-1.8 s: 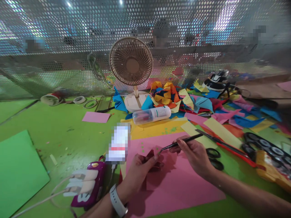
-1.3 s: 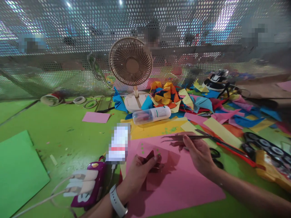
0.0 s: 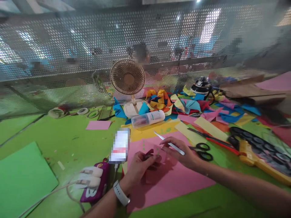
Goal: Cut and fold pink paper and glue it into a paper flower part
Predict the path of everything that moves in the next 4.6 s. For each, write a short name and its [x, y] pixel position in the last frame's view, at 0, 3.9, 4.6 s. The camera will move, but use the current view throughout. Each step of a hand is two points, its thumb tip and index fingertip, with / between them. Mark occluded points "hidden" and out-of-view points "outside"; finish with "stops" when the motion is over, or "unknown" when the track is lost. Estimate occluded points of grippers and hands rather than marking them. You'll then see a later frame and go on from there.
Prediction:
metal tweezers: [170, 144] [176, 163] [176, 163]
yellow hot glue gun: [250, 155] [175, 155] [174, 155]
small pink paper piece: [160, 153] [149, 145] [149, 145]
left hand: [159, 156]/[159, 160] [148, 148]/[148, 148] [149, 148]/[150, 148]
right hand: [165, 149]/[161, 145] [168, 162]/[174, 161] unknown

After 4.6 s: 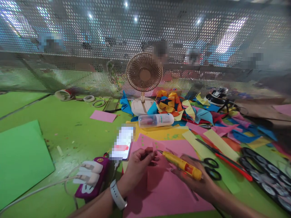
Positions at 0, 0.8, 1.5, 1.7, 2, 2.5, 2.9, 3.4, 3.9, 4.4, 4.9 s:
metal tweezers: [186, 177] [186, 177] [186, 177] [186, 177] [186, 177] [186, 177] [186, 177] [187, 178] [204, 153] [195, 137] [189, 133]
yellow hot glue gun: [185, 167] [184, 166] [185, 166] [185, 167] [184, 168] [206, 165] [246, 171] stops
small pink paper piece: [157, 149] [158, 149] [158, 149] [158, 149] [153, 148] [156, 148] [155, 144] [154, 143] [154, 144] stops
left hand: [158, 153]/[157, 152] [158, 153]/[158, 153] [158, 154]/[158, 153] [158, 154]/[158, 153] [157, 155]/[159, 155] [157, 152]/[155, 149] [155, 149]/[152, 145] [154, 149]/[151, 145] [154, 150]/[151, 146] stops

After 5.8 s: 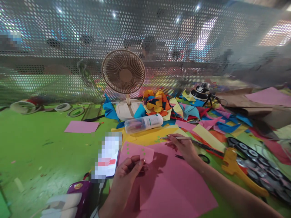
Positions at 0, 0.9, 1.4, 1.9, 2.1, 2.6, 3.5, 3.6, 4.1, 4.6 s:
metal tweezers: [177, 138] [177, 140] [176, 141] [175, 143] [176, 143] [177, 141] [176, 142] [175, 143] [176, 144] [180, 160]
tiny green paper bit: hidden hidden hidden hidden hidden hidden hidden hidden [161, 140] [155, 156]
right hand: [171, 137]/[169, 137] [170, 138]/[167, 139] [169, 139]/[167, 139] [168, 142]/[165, 141] [169, 142]/[166, 140] [170, 140]/[168, 138] [168, 143]/[166, 140] [168, 143]/[166, 140] [168, 143]/[166, 141] [174, 157]/[170, 154]

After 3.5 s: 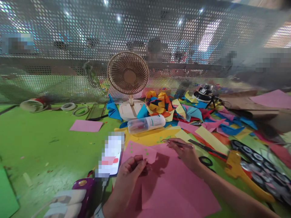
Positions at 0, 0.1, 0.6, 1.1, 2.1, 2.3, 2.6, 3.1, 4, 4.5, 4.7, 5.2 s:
metal tweezers: [179, 143] [178, 143] [179, 144] [186, 158] [180, 157] stops
tiny green paper bit: hidden hidden [164, 141] [157, 156] [154, 161] [153, 162] [152, 164] stops
left hand: [148, 161]/[145, 160] [148, 161]/[145, 160] [148, 161]/[145, 159] [149, 161]/[147, 161] [149, 162]/[145, 161] [149, 163]/[146, 161] [150, 164]/[146, 163] [152, 167]/[148, 168] [151, 165]/[151, 172] stops
right hand: [171, 143]/[169, 141] [171, 144]/[168, 141] [171, 144]/[169, 142] [176, 158]/[173, 154] [174, 157]/[171, 155] stops

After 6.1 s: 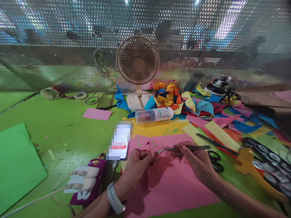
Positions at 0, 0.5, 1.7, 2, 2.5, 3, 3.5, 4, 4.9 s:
metal tweezers: [185, 148] [185, 148] [185, 147] [185, 147] [186, 147] [186, 148] [185, 148] [185, 148] [194, 146]
small pink paper piece: [156, 147] [158, 150] [159, 151] [160, 151] [160, 151] [161, 152] [162, 151] [162, 151] [162, 153]
left hand: [159, 153]/[157, 159] [160, 155]/[155, 159] [159, 155]/[149, 155] [159, 156]/[149, 156] [161, 155]/[157, 155] [161, 157]/[157, 155] [161, 157]/[158, 154] [161, 157]/[158, 155] [161, 158]/[156, 157]
right hand: [181, 148]/[177, 146] [180, 147]/[177, 146] [180, 146]/[177, 147] [179, 146]/[177, 147] [181, 146]/[179, 145] [180, 146]/[179, 147] [180, 146]/[178, 147] [180, 147]/[178, 148] [188, 142]/[184, 140]

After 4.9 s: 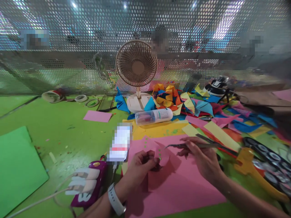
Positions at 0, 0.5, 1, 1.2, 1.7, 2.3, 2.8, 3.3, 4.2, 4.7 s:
metal tweezers: [193, 146] [185, 153] [184, 156] [184, 154] [183, 157] [188, 146] [216, 119] [184, 148] [174, 162] [174, 162]
small pink paper piece: [161, 154] [164, 156] [162, 157] [162, 158] [162, 159] [161, 143] [195, 121] [194, 124] stops
left hand: [161, 159]/[156, 158] [162, 161]/[160, 160] [167, 166]/[165, 169] [167, 165]/[166, 167] [165, 164]/[163, 167] [158, 153]/[155, 146] [154, 150]/[151, 143] [155, 151]/[152, 143] [158, 153]/[156, 148] [157, 153]/[157, 148]
right hand: [187, 143]/[183, 140] [174, 159]/[171, 150] [174, 163]/[172, 154] [174, 165]/[172, 154] [175, 170]/[171, 157] [181, 150]/[179, 140] [205, 121]/[204, 115] [185, 151]/[183, 153] [185, 164]/[174, 155] [185, 164]/[174, 156]

